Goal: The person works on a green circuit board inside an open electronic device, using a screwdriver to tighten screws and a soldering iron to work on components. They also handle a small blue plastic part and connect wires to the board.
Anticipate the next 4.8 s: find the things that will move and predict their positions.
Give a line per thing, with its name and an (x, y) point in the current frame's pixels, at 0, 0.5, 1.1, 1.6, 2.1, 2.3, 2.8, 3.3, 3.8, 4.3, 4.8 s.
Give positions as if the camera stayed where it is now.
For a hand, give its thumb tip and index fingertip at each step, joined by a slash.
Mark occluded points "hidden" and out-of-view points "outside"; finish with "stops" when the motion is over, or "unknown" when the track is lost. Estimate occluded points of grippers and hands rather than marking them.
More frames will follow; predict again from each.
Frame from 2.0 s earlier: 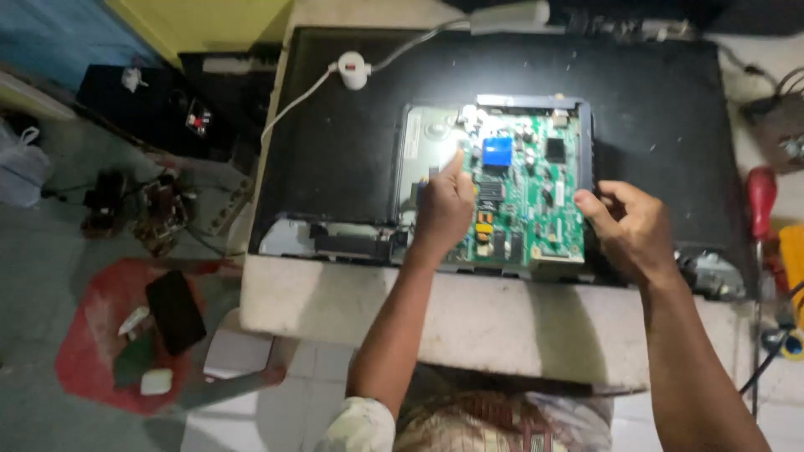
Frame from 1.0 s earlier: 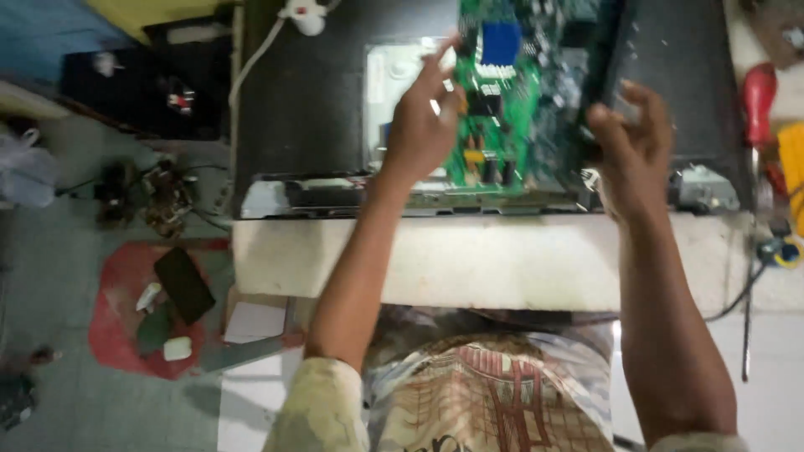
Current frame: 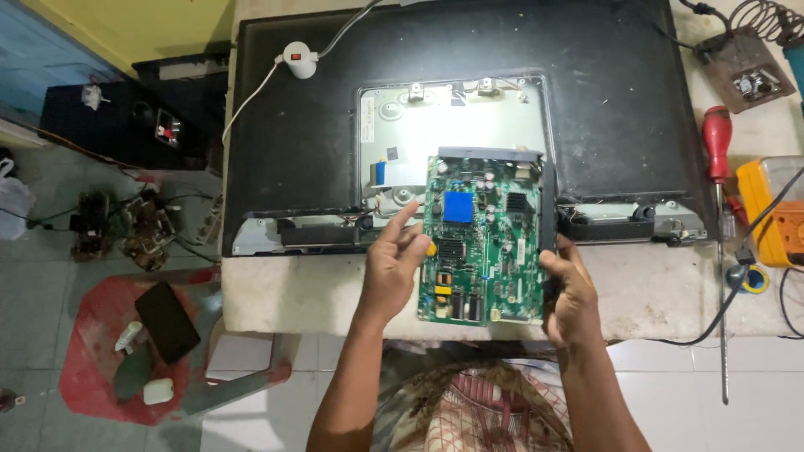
green circuit board: (485, 239) (478, 180) (478, 152) (469, 151) (473, 150) (476, 143) (485, 133) (476, 140) (478, 138) (472, 147) (467, 159)
left hand: (424, 238)/(415, 201) (395, 239)/(375, 200) (430, 209)/(409, 174) (426, 209)/(407, 185) (428, 207)/(409, 181) (428, 201)/(408, 175) (428, 187)/(413, 167) (431, 196)/(415, 180) (416, 192)/(405, 180) (408, 199)/(402, 190) (401, 210)/(397, 209)
right hand: (551, 257)/(552, 237) (486, 241)/(502, 224) (457, 199)/(472, 194) (528, 237)/(521, 219) (556, 135)/(555, 134) (546, 135)/(576, 151) (584, 127)/(574, 119) (579, 184)/(577, 165) (566, 171)/(563, 160) (555, 184)/(557, 166) (553, 187)/(554, 168)

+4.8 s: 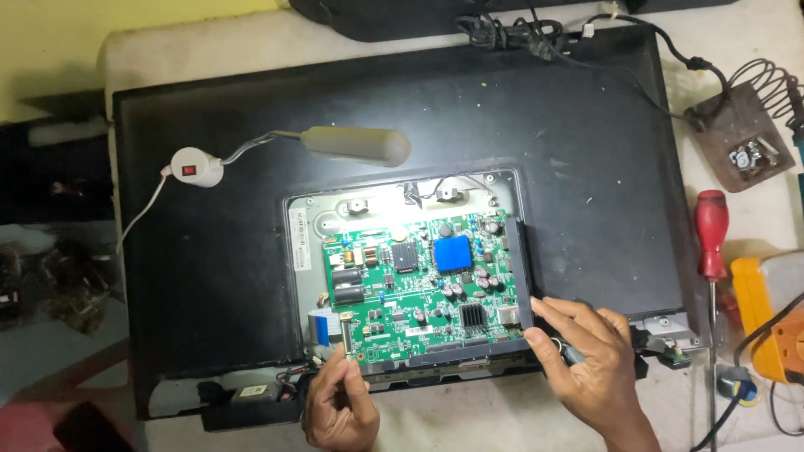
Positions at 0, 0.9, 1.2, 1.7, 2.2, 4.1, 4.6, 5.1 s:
left hand: (351, 366)/(347, 363) (360, 351)/(349, 340) (358, 361)/(348, 348) (356, 358)/(345, 347) (348, 364)/(345, 356) unknown
right hand: (531, 333)/(531, 304) (538, 318)/(538, 291) (540, 315)/(543, 291) (535, 316)/(537, 287) (526, 319)/(523, 298) (747, 137)/(731, 134) (790, 140)/(786, 126) outside/(786, 131)

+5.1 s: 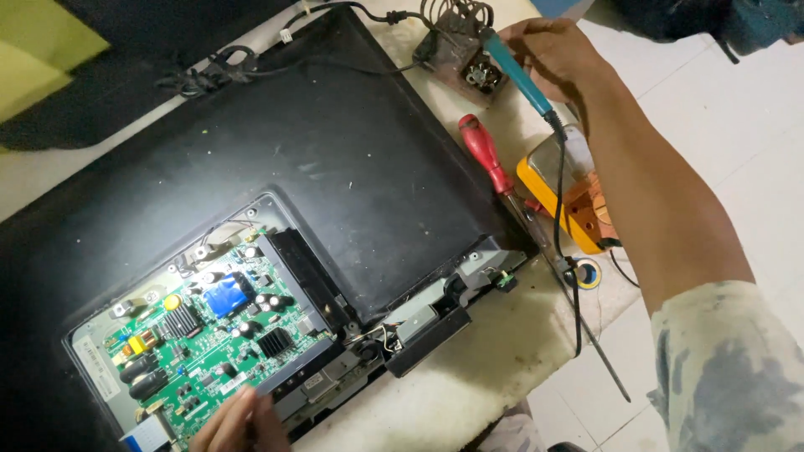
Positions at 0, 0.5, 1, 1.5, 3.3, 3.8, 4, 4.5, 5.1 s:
left hand: (264, 403)/(241, 388) (450, 175)/(438, 153) (451, 173)/(438, 146) (451, 174)/(437, 145) (441, 163)/(435, 145) (313, 216)/(356, 206) (325, 214)/(367, 207) (343, 256)/(378, 291) (302, 124)/(314, 112)
right hand: (513, 36)/(502, 39) (478, 62)/(488, 65) (538, 27)/(523, 27) (471, 67)/(477, 66) (550, 71)/(554, 74) (322, 222)/(333, 215) (317, 246)/(325, 236) (263, 209)/(257, 195) (287, 221)/(282, 212)

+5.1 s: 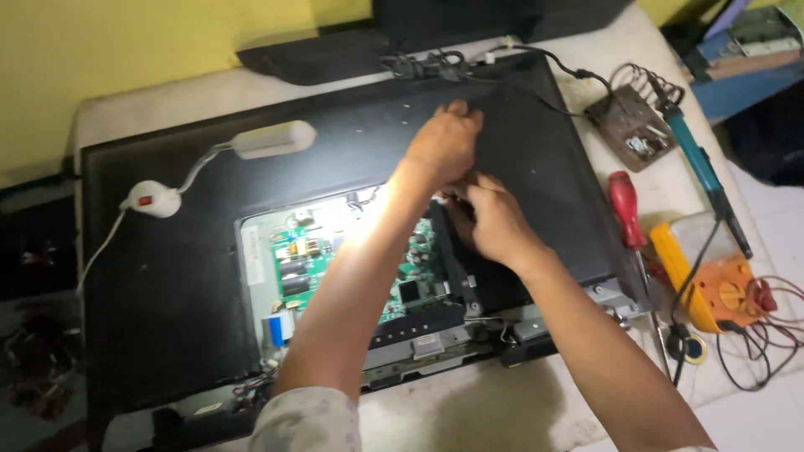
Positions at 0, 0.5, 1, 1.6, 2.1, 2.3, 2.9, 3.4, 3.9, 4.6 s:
green circuit board: (371, 274) (371, 274) (371, 274) (360, 278) (355, 279) (355, 280) (355, 281) (348, 286) (338, 301) (338, 301)
small silver screw: hidden hidden hidden hidden hidden hidden (462, 143) (475, 138) (451, 160) (381, 226)
left hand: (471, 133)/(481, 127) (425, 141)/(443, 115) (508, 352)/(493, 361) (349, 255)/(347, 246) (343, 254)/(346, 246) (343, 254)/(347, 246) (347, 254)/(347, 251) (343, 252)/(344, 248) (446, 281)/(455, 256) (375, 236)/(380, 228)
right hand: (443, 203)/(440, 195) (451, 193)/(456, 180) (424, 188)/(425, 190) (416, 196)/(413, 192) (416, 198)/(416, 192) (420, 200)/(419, 191) (479, 152)/(480, 140) (482, 142)/(480, 141) (449, 256)/(435, 254) (649, 252)/(661, 242)

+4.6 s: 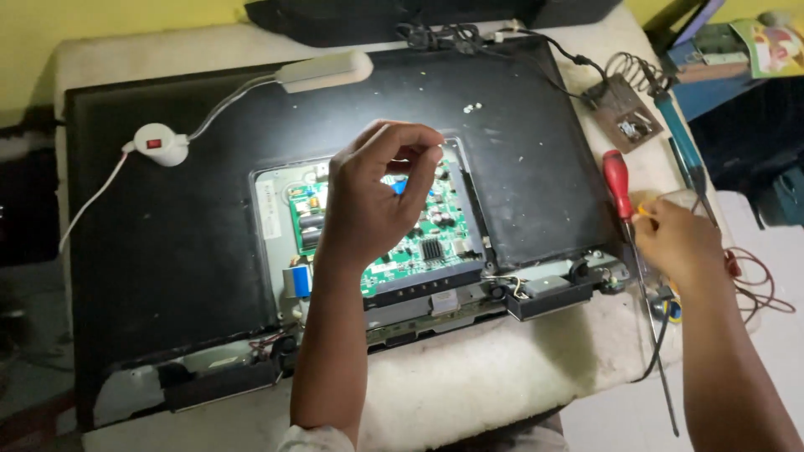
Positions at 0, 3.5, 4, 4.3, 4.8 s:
long red-handled screwdriver: (639, 274) hidden hidden hidden (699, 116)
small silver screw: (441, 146) (462, 164) (452, 170) (439, 161) (451, 161)
left hand: (437, 153)/(441, 147) (458, 179)/(457, 153) (447, 179)/(442, 148) (439, 173)/(430, 142) (446, 182)/(442, 157)

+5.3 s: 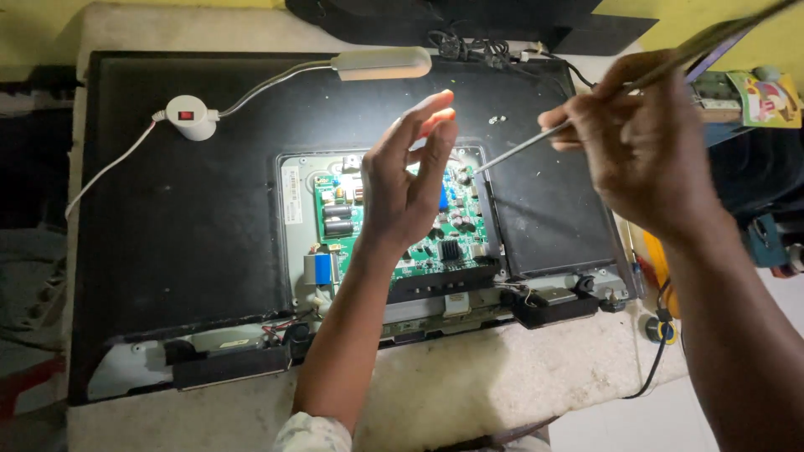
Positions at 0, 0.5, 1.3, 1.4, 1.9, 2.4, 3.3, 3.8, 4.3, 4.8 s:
long red-handled screwdriver: (691, 60) (611, 54) (577, 41) (577, 40) (601, 46) (603, 42) hidden hidden hidden (715, 56)
left hand: (447, 133)/(451, 100) (453, 137)/(458, 111) (460, 140)/(462, 118) (461, 140)/(463, 119) (460, 142)/(464, 127) (501, 116)/(520, 113) (583, 58)/(598, 68) (609, 37)/(605, 48) unknown
right hand: (571, 105)/(598, 94) (528, 104)/(548, 96) (521, 84)/(524, 81) (505, 79)/(530, 86) (529, 76)/(534, 85) (526, 95)/(546, 96) (551, 126)/(568, 139) (552, 121)/(559, 137) (545, 129)/(551, 136) (621, 100)/(638, 96)

